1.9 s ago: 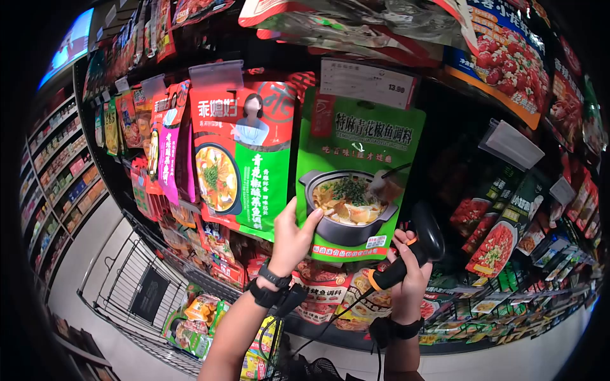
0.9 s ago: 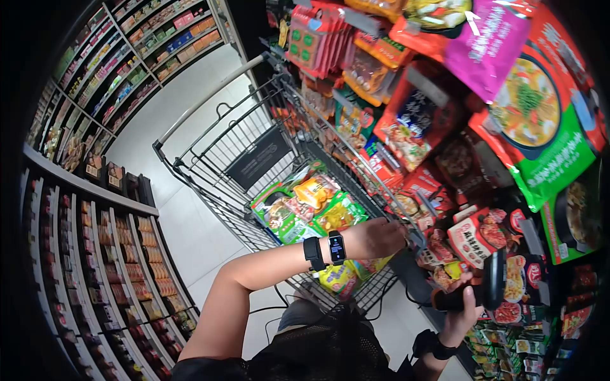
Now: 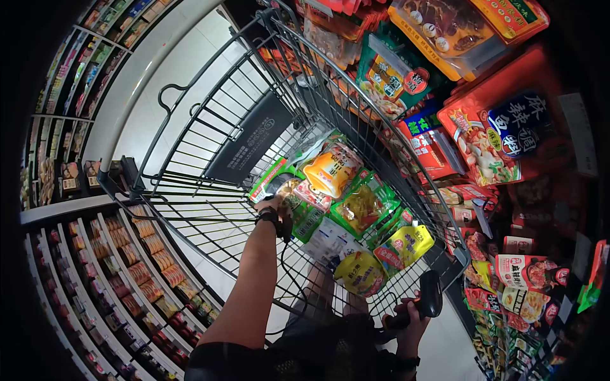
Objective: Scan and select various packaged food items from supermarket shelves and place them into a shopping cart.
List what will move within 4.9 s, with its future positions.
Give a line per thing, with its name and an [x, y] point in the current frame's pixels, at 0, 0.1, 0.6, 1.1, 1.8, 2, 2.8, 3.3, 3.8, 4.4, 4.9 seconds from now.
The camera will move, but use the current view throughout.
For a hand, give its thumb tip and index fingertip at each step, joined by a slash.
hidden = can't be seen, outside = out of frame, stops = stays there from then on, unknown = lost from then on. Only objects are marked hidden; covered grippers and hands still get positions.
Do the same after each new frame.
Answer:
green fish seasoning pouch: [286, 195] [286, 194] [279, 196] [445, 373] [517, 335] [521, 344] [518, 341] [530, 357] [531, 343] [520, 323] [423, 325]
black handheld barcode scanner: [422, 301] [421, 299] [422, 301] [456, 302] [479, 322] [486, 324] [489, 323] [495, 334] [496, 337] [474, 343] [488, 345]
left hand: [277, 194]/[267, 202] [275, 194]/[272, 200] [279, 189]/[272, 188] [422, 341]/[436, 346] [471, 364]/[485, 361] [485, 367]/[504, 375] [501, 345]/[531, 358] [495, 343]/[512, 313] [493, 321]/[510, 295] [472, 306]/[486, 277] [425, 311]/[442, 299]
right hand: [411, 300]/[416, 290] [410, 299]/[416, 289] [408, 305]/[415, 294] [454, 312]/[435, 290] [469, 323]/[474, 303] [474, 324]/[483, 304] [475, 321]/[486, 301] [484, 332]/[503, 317] [484, 339]/[502, 321] [456, 348]/[470, 332] [469, 352]/[492, 324]

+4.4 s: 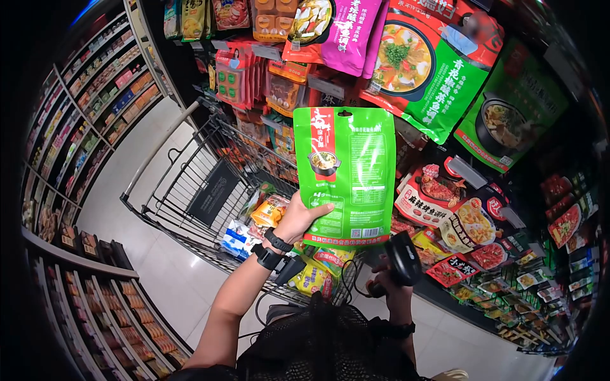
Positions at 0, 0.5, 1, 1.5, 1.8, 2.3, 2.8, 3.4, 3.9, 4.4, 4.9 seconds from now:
green fish seasoning pouch: [344, 176] [295, 214] [360, 251] [460, 206] [511, 129] [530, 125] [527, 116] [515, 91] [506, 110] stops
black handheld barcode scanner: [399, 264] [394, 243] [396, 225] [499, 224] [531, 192] [540, 204] [535, 194] [520, 200] [427, 275] [348, 273] [349, 271]
metal wire shopping cart: [238, 210] [238, 210] [238, 210] [238, 210] [238, 210] [238, 210] [238, 210] [238, 210] [238, 210] [253, 209] [241, 204]
left hand: [333, 205]/[331, 186] [319, 235]/[332, 228] [367, 237]/[379, 235] [406, 245]/[406, 214] [476, 164]/[470, 147] [510, 143]/[503, 129] [502, 128]/[488, 121] [485, 103]/[478, 95] [395, 217]/[392, 191] [236, 247]/[233, 243] [235, 240]/[231, 237]
right hand: [380, 272]/[387, 256] [374, 252]/[379, 223] [385, 242]/[395, 210] [472, 221]/[485, 214] [513, 198]/[520, 183] [521, 208]/[531, 191] [522, 194]/[530, 182] [512, 201]/[515, 184] [420, 289]/[419, 269] [341, 279]/[342, 270] [343, 269]/[345, 268]

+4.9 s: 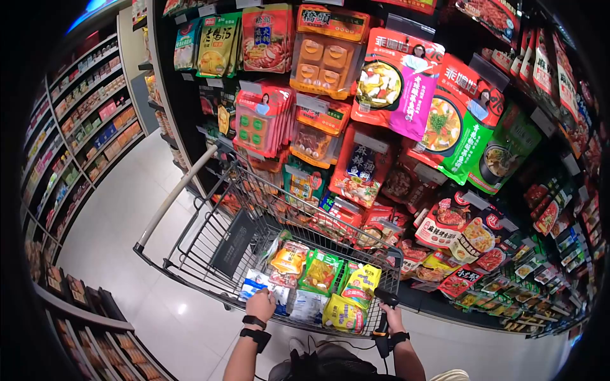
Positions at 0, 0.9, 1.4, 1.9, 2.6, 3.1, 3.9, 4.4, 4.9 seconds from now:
black handheld barcode scanner: [386, 303] [351, 306] [314, 297] [272, 283] [250, 255] stops
metal wire shopping cart: [274, 257] [240, 250] [210, 236] [183, 221] [168, 201] [167, 191] [169, 191] [174, 199] [168, 191]
left hand: [273, 294]/[267, 293] [239, 292]/[230, 292] [209, 279]/[203, 281] [178, 259]/[174, 261] [167, 235]/[165, 237] [165, 229]/[163, 231] [166, 229]/[164, 231] unknown
right hand: [381, 302]/[381, 301] [344, 306]/[346, 306] [307, 297]/[311, 298] [265, 283]/[271, 287] [244, 252]/[251, 258] [237, 248]/[242, 253] [237, 249]/[246, 256] stops

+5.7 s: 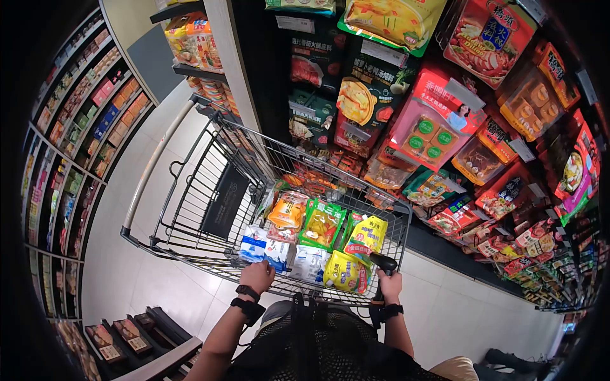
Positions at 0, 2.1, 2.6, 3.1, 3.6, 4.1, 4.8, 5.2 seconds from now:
black handheld barcode scanner: [383, 267] hidden hidden [394, 262] [398, 283] [413, 285] [444, 294] [457, 292]
metal wire shopping cart: [270, 217] [317, 193] [317, 193] [317, 193] [317, 193] [351, 234] [424, 272] [446, 262]

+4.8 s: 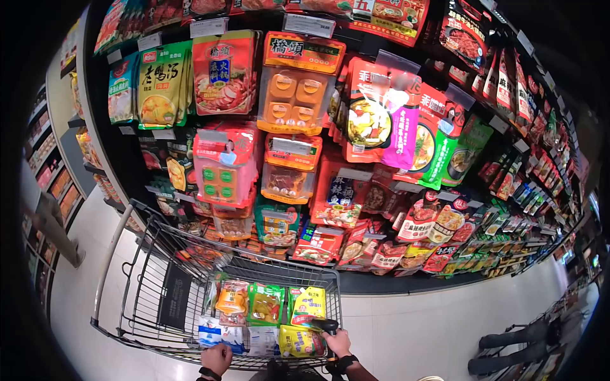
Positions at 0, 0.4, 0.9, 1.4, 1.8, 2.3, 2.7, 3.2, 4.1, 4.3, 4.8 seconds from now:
black handheld barcode scanner: [326, 328] [348, 322] [361, 320] [367, 318] [389, 314] [430, 298] [433, 295] [412, 275] [336, 362] [333, 365] [352, 333]
metal wire shopping cart: [221, 300] [241, 293] [254, 299] [258, 313] stops
red and magenta seasoning pouch: [380, 116] [380, 116] [380, 116] [377, 115] [382, 113] [385, 115] [402, 129] [365, 244] [319, 283] [323, 284] [323, 279]
left hand: [230, 347]/[225, 351] [258, 350]/[252, 352] [281, 361]/[279, 359] [357, 142]/[330, 132] [371, 130]/[363, 129] [385, 127]/[383, 121] [396, 136]/[396, 130] [348, 264]/[347, 252] [322, 344]/[323, 328] [330, 347]/[332, 334] [297, 277]/[317, 278]
right hand: [321, 331]/[332, 331] [344, 325]/[353, 324] [359, 324]/[367, 323] [364, 323]/[369, 323] [385, 320]/[383, 317] [432, 300]/[420, 287] [437, 299]/[423, 286] [416, 282]/[402, 257] [343, 379]/[332, 343] [342, 380]/[329, 347] [343, 345]/[349, 310]

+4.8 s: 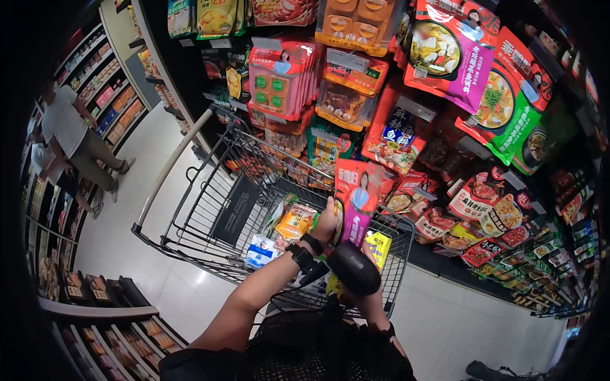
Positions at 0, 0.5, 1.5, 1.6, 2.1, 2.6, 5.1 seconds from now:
black handheld barcode scanner: [354, 271] [365, 280] [381, 289] [382, 287] [381, 287] [382, 285] hidden
red and magenta seasoning pouch: [356, 205] [334, 263] [296, 228] [291, 229] [271, 258] [275, 261] [272, 243]
left hand: [331, 195]/[351, 202] [321, 264]/[322, 257] [286, 225]/[286, 219] [281, 226]/[282, 220] [265, 240]/[272, 236] [279, 238]/[279, 231] unknown
right hand: [339, 279]/[362, 242] [359, 282]/[360, 275] [372, 288]/[378, 280] stops

